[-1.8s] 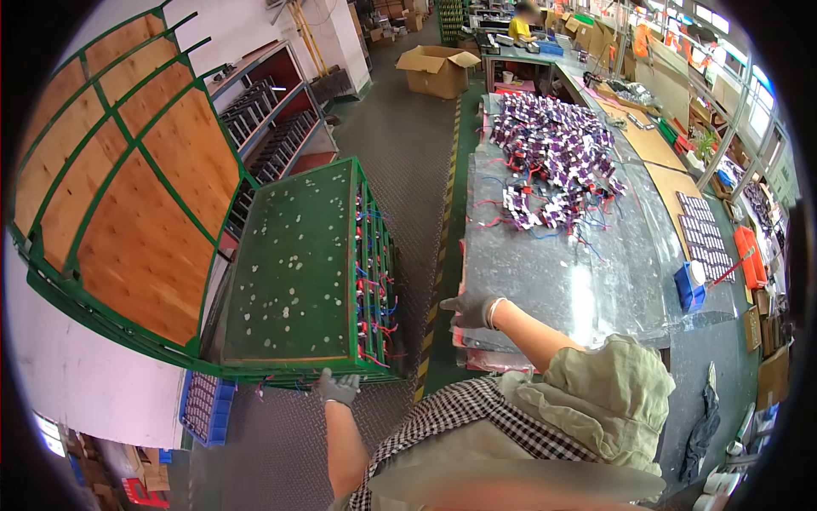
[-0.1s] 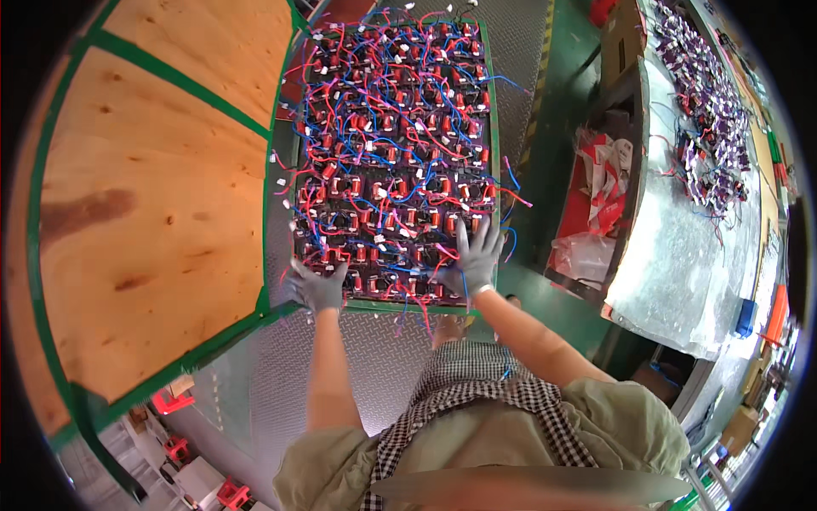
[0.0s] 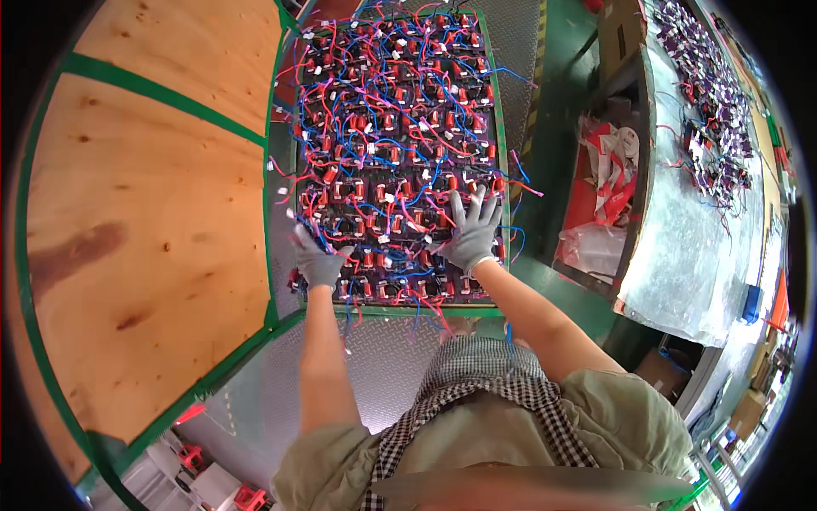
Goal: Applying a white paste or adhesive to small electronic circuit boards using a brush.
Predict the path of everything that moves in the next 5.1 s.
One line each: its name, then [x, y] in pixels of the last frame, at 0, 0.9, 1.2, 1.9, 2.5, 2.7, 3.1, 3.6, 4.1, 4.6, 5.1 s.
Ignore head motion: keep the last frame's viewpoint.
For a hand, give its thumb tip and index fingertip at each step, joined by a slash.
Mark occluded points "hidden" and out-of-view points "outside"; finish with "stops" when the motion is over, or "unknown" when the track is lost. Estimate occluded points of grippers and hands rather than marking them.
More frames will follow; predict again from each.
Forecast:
bunch of wired circuit boards: [389, 230] [393, 227] [384, 219] [643, 203] [734, 291] [738, 283] [739, 274] stops
bunch of wired circuit boards: [389, 128] [389, 128] [389, 128] [389, 128] [389, 128] [389, 128] [389, 128] [389, 128] [389, 128] [372, 116] [366, 118]
left hand: [349, 246]/[293, 226] [401, 253]/[388, 226] [361, 210]/[351, 183] [627, 146]/[647, 92] [741, 271]/[735, 266] [743, 276]/[741, 256] [692, 282]/[684, 276] [457, 338]/[420, 337] [368, 247]/[307, 229] [336, 142]/[275, 129] [355, 115]/[298, 103]
right hand: [432, 246]/[457, 189] [418, 247]/[407, 219] [379, 226]/[370, 206] [672, 206]/[690, 174] [756, 276]/[761, 272] [751, 281]/[756, 267] [754, 291]/[765, 290] [619, 272]/[635, 226] [416, 226]/[450, 173] [398, 101]/[433, 49] [379, 112]/[379, 56]

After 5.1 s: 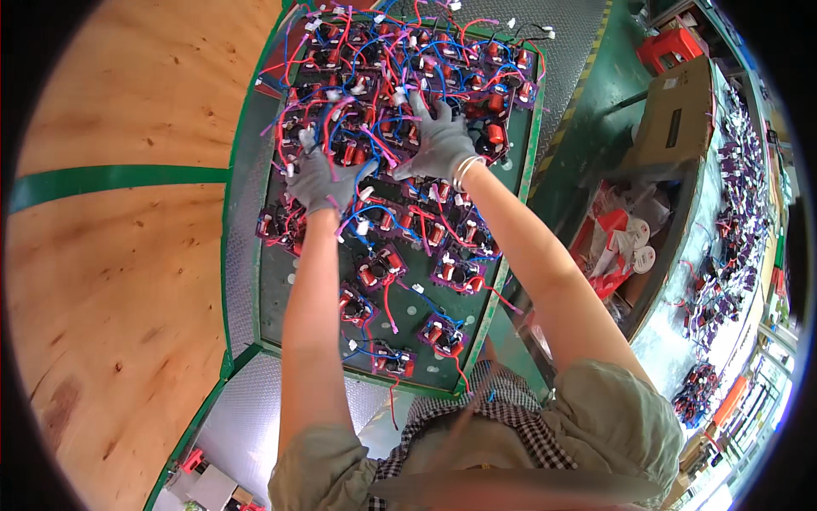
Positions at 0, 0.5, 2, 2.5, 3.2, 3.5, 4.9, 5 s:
bunch of wired circuit boards: [383, 160] [386, 181] [683, 503] [655, 385] [651, 392] [664, 387] stops
left hand: [371, 166]/[301, 131] [365, 159]/[358, 130] unknown
right hand: [402, 173]/[421, 91] [395, 162]/[395, 140] unknown

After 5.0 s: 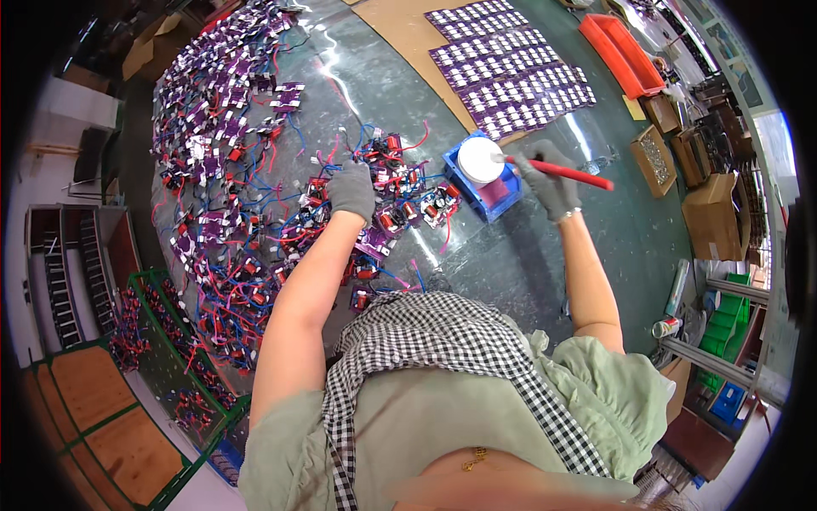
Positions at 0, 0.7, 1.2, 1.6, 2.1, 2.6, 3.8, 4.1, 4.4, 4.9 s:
red-handled brush: [555, 170] [548, 168] [555, 176] [568, 178] [546, 142] [541, 162] [525, 191] [514, 203] [506, 215] [517, 171]
purple circuit board with wires: [398, 215] [398, 215] [401, 215] [407, 206] [373, 234] [369, 242] [331, 148] [367, 152] [343, 147] [328, 77]
left hand: [370, 187]/[356, 171] [333, 149]/[332, 134] [410, 220]/[410, 214] [395, 201]/[399, 181] [359, 221]/[351, 170] [360, 226]/[355, 171] [318, 168]/[313, 147] [348, 178]/[338, 160] [329, 172]/[318, 155] [313, 89]/[310, 82]
right hand: [518, 155]/[528, 160] [521, 158]/[522, 154] [534, 163]/[534, 155] [543, 166]/[542, 145] [455, 168]/[451, 154] [455, 203]/[461, 198] [495, 173]/[492, 164] [469, 185]/[476, 184] [454, 199]/[463, 195] [484, 167]/[489, 167]

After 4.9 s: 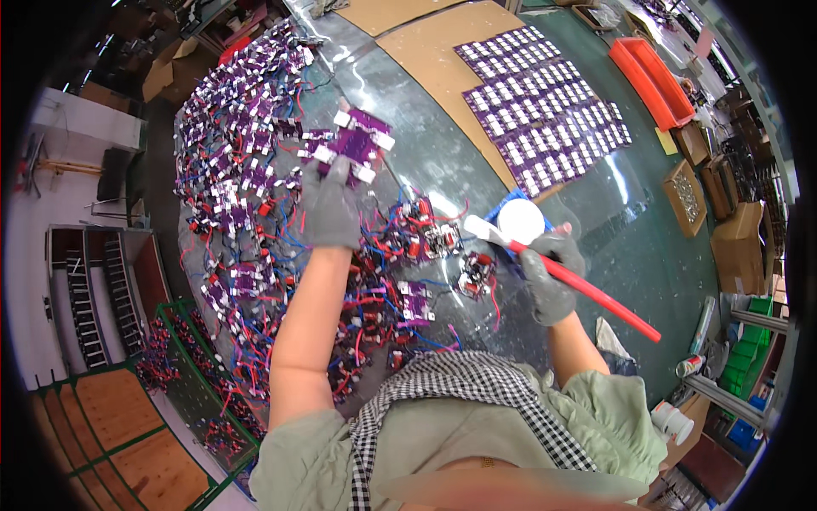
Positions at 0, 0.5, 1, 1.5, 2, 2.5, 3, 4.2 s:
red-handled brush: [562, 273] [594, 236] [611, 251] [542, 244] [593, 285] [591, 266] [571, 246] [615, 279]
purple circuit board with wires: [354, 146] [322, 83] [330, 79] stops
purple circuit board with wires: [476, 275] [476, 275] [476, 275] [476, 275] [476, 275] [474, 280] [469, 285] [444, 321]
left hand: [338, 159]/[334, 150] [339, 87]/[331, 83] [440, 185]/[431, 180] [411, 224]/[407, 217] [401, 218]/[399, 214] [461, 280]/[470, 270] [462, 300]/[471, 289] [405, 267]/[451, 278]
right hand: [526, 254]/[531, 254] [575, 216]/[584, 216] [586, 227]/[587, 220] [526, 233]/[531, 229] [565, 253]/[570, 244] [566, 243]/[570, 228] [546, 231]/[545, 221] [546, 292]/[548, 282]

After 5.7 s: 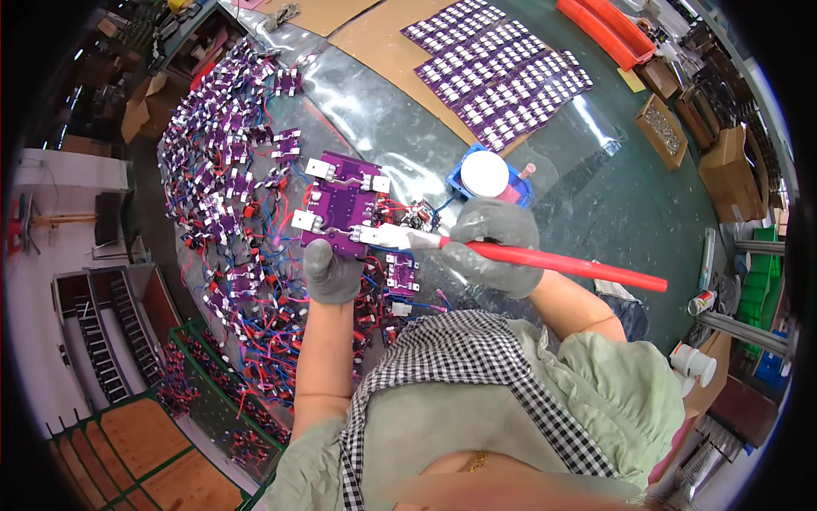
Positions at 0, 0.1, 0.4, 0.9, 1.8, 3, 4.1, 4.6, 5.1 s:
red-handled brush: [517, 255] [515, 248] [529, 203] [536, 155] [529, 203] [587, 164] [515, 236] [508, 208] [532, 172]
purple circuit board with wires: [342, 204] [341, 189] [330, 116] [309, 89] hidden hidden hidden hidden hidden
purple circuit board with wires: [423, 215] [423, 215] [423, 215] [423, 215] [429, 225] [363, 199] [356, 165] [368, 137] [319, 119]
left hand: [316, 244]/[328, 182] [320, 236]/[337, 172] [306, 139]/[328, 122] [280, 102]/[290, 99] [437, 236]/[437, 219] [319, 181]/[343, 176] [344, 192]/[334, 164] [347, 162]/[348, 149] [309, 108]/[317, 112]
right hand: [449, 253]/[457, 245] [450, 246]/[457, 237] [467, 192]/[472, 186] [508, 143]/[512, 136] [503, 182]/[505, 176] [532, 155]/[529, 154] [460, 217]/[465, 209] [455, 193]/[459, 188] [497, 163]/[503, 152]

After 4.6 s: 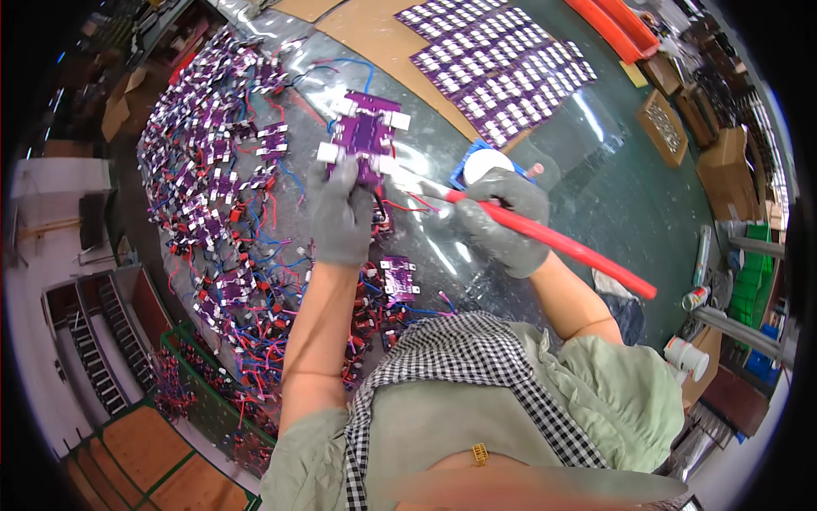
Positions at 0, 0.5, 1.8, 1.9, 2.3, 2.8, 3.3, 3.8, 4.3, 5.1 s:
red-handled brush: [526, 227] [546, 182] [568, 213] [561, 211] [569, 204] [593, 214] [592, 237] [610, 187] [551, 199] [559, 259]
purple circuit board with wires: [364, 138] [302, 107] stops
purple circuit board with wires: [398, 277] [398, 277] [398, 277] [398, 277] [400, 288] [406, 262] [440, 306] [392, 277] [351, 213] [376, 210]
left hand: [342, 168]/[343, 154] [294, 101]/[302, 104] [337, 207]/[325, 191] [382, 224]/[368, 213] [404, 271]/[394, 257] [403, 254]/[389, 230] [429, 287]/[420, 271] [369, 257]/[365, 235] [351, 227]/[341, 212] [374, 231]/[357, 202]
right hand: [468, 210]/[473, 204] [507, 169]/[514, 158] [539, 187]/[537, 165] [532, 188]/[531, 167] [536, 178]/[539, 161] [549, 198]/[542, 183] [498, 252]/[501, 242] [538, 179]/[538, 179] [509, 174]/[507, 161] [488, 247]/[488, 236]

